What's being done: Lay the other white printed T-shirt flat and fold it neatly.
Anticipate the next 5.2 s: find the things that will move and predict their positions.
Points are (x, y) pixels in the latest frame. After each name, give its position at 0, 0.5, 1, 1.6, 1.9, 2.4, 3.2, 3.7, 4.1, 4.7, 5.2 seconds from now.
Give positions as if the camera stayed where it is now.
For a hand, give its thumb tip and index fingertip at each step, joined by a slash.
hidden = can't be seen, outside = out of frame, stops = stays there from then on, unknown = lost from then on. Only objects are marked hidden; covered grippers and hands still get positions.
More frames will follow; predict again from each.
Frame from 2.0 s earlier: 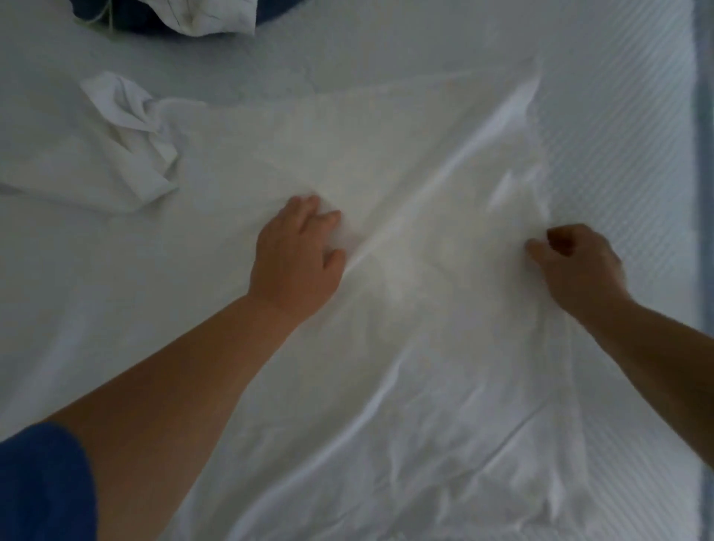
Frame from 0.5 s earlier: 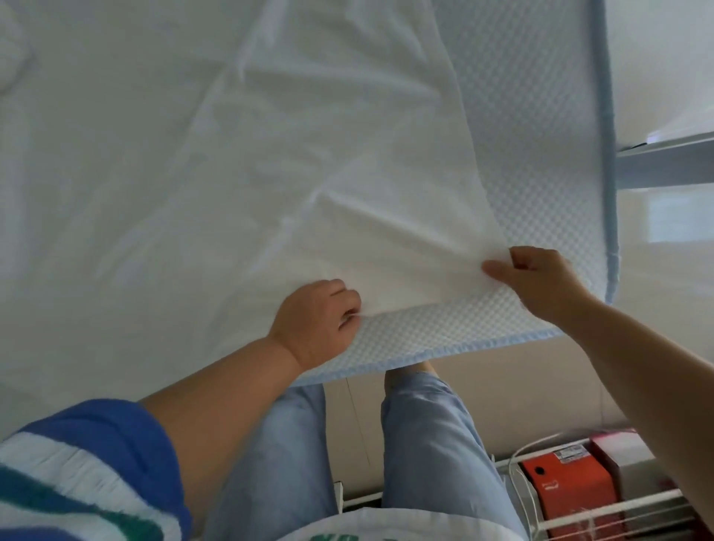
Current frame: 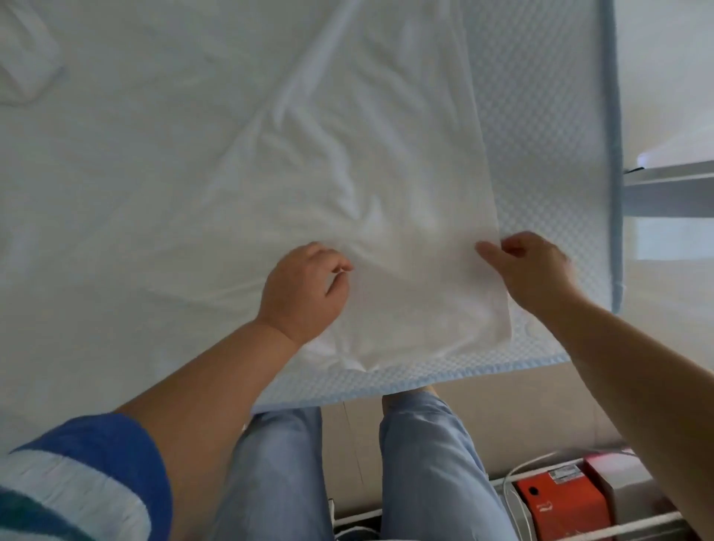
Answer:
white T-shirt: (245, 167) (228, 161) (219, 185) (172, 211) (103, 234) (72, 208) (70, 183) (103, 171) (94, 172) (102, 216) (143, 232)
left hand: (343, 278)/(347, 276) (278, 124)/(271, 88) (244, 99)/(210, 42) outside outside outside outside outside outside outside outside
right hand: (477, 246)/(493, 256) (460, 132)/(467, 148) (447, 83)/(458, 93) (92, 130)/(113, 107) outside outside outside outside outside outside (42, 235)/(72, 204)

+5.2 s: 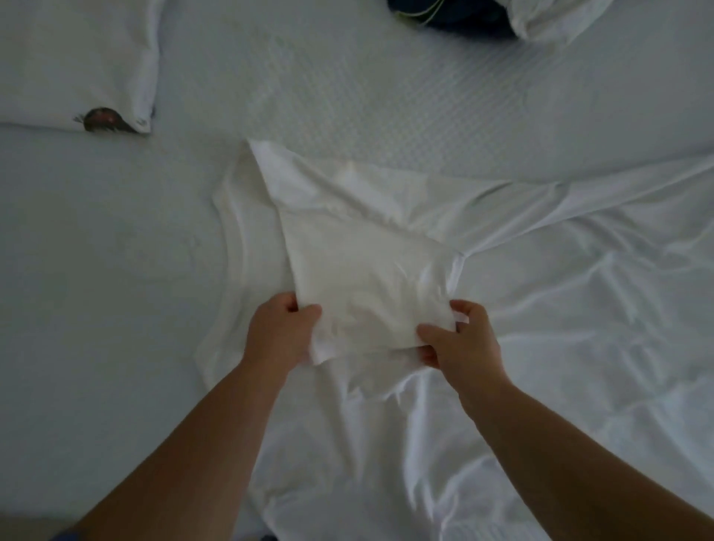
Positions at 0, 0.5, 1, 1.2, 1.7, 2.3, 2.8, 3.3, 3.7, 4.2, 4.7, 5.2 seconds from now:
white T-shirt: (491, 346) (484, 341) (470, 344) (464, 344) (499, 348) (493, 345) (540, 356) (500, 358) (482, 362) (491, 358) (494, 359) (500, 335)
left hand: (317, 303)/(313, 309) (292, 152)/(279, 162) (278, 185)/(267, 196) (254, 160)/(258, 157) (365, 238)/(351, 217) (469, 254)/(475, 229) (478, 238)/(480, 224) (476, 299)/(465, 294) (488, 303)/(476, 293) (508, 237)/(505, 215) (505, 230)/(493, 215) (504, 188)/(483, 195)
right hand: (417, 323)/(442, 300) (448, 230)/(456, 233) (430, 271)/(437, 273) (425, 275)/(432, 280) (496, 303)/(508, 295) (666, 194)/(662, 197) outside outside outside outside outside outside

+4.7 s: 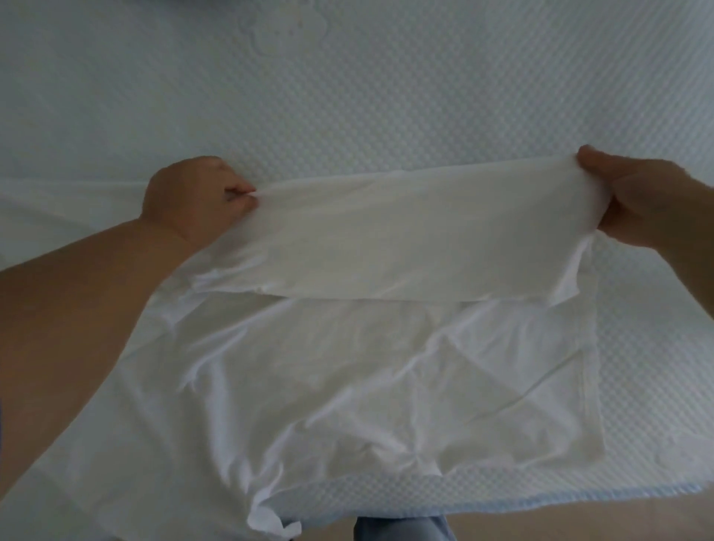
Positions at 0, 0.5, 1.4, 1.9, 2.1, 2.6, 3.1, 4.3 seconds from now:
white T-shirt: (268, 329) (284, 302) (274, 305) (267, 308) (271, 312) (280, 307) (287, 306) (248, 327)
left hand: (256, 191)/(247, 178) (248, 145)/(242, 158) (237, 278)/(212, 260) (169, 248)/(185, 229) (201, 306)/(214, 277) (326, 228)/(313, 177) (331, 213)/(301, 161) (74, 378)/(88, 386)
right hand: (568, 148)/(562, 162) (570, 120)/(582, 113) (556, 203)/(567, 184) (583, 201)/(600, 178) (576, 218)/(593, 194) (586, 167)/(613, 153) (475, 185)/(498, 130) (181, 340)/(189, 342)

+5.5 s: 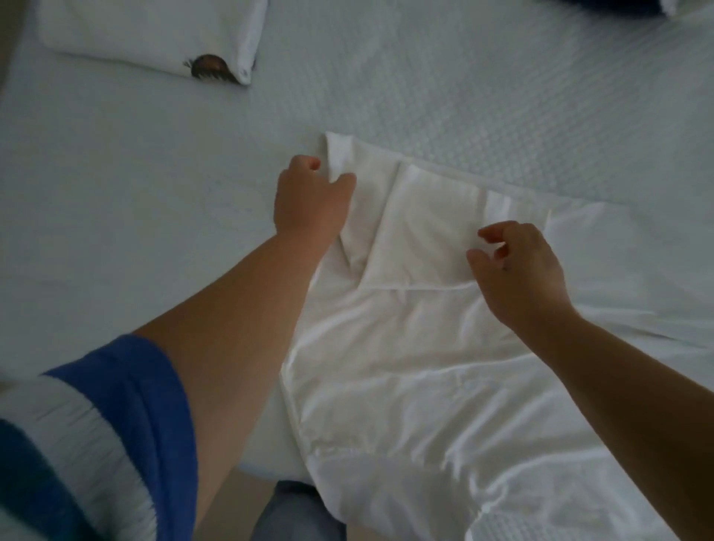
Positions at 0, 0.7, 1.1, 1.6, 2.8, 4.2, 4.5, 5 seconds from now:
white T-shirt: (519, 346) (509, 323) (507, 328) (524, 345) (556, 431) (575, 314) (573, 312) (534, 327)
left hand: (347, 169)/(320, 163) (340, 129)/(323, 142) (336, 161)/(320, 132) (322, 301)/(325, 277) (335, 477)/(343, 482) (399, 285)/(381, 276) (397, 237)/(391, 251) (304, 320)/(294, 330)
right hand: (470, 245)/(478, 228) (474, 155)/(471, 163) (429, 208)/(434, 176) (453, 397)/(466, 363) outside (512, 324)/(513, 349) (540, 316)/(536, 334) (454, 370)/(475, 347)

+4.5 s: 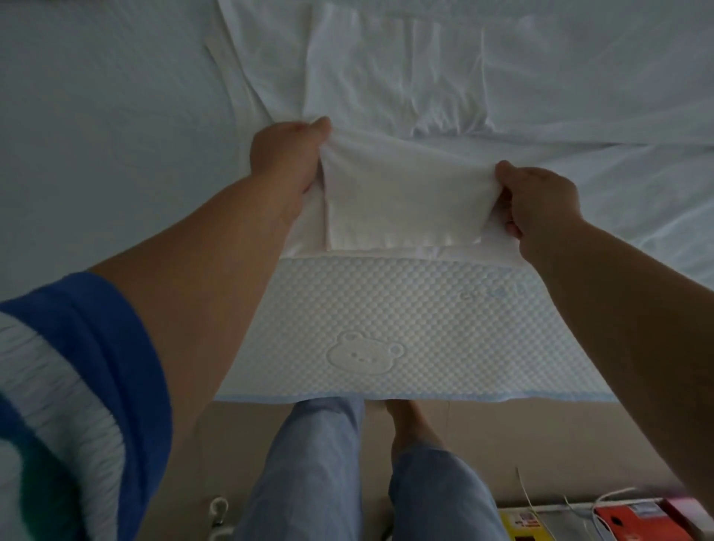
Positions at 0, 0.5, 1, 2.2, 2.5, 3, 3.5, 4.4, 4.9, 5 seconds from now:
white T-shirt: (524, 145) (490, 161) (526, 157) (568, 146) (561, 142) (644, 131) (650, 137) (547, 148) (525, 149) (519, 150)
left hand: (330, 119)/(327, 133) (266, 239)/(260, 253) (242, 253)/(235, 242) (629, 185)/(614, 195) (687, 205)/(668, 196) outside outside (622, 189)/(592, 177) (536, 145)/(507, 147) (525, 150)/(495, 147)
right hand: (495, 162)/(494, 181) (425, 239)/(440, 214) (479, 262)/(490, 245) outside outside outside outside outside (713, 216)/outside outside

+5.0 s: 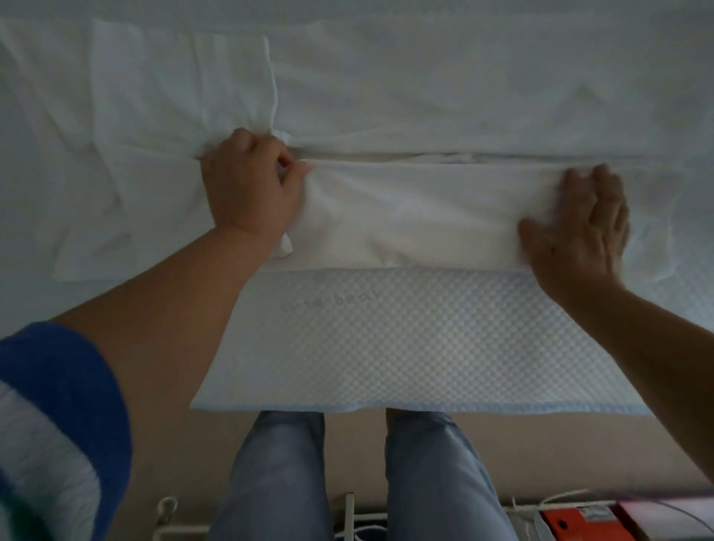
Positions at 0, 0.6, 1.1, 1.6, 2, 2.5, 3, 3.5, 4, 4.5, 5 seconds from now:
white T-shirt: (346, 153) (335, 153) (335, 153) (343, 152) (345, 152) (354, 150) (360, 153) (359, 156) (370, 156) (375, 158) (361, 156)
left hand: (303, 156)/(282, 154) (404, 246)/(398, 179) (457, 251)/(437, 181) (523, 201)/(525, 176) (533, 175)/(525, 155) (579, 199)/(578, 176) (571, 254)/(603, 176) (572, 261)/(596, 179) (570, 228)/(591, 180) (565, 236)/(585, 182) (572, 246)/(605, 200)
right hand: (523, 221)/(577, 170) (583, 229)/(621, 191) (640, 239)/(684, 210) (663, 147)/(673, 157) (662, 188)/(668, 169) (682, 161)/(692, 149) (633, 241)/(657, 217) (642, 256)/(672, 239) (672, 262)/(707, 239) (665, 248)/(691, 238) (594, 264)/(632, 216)

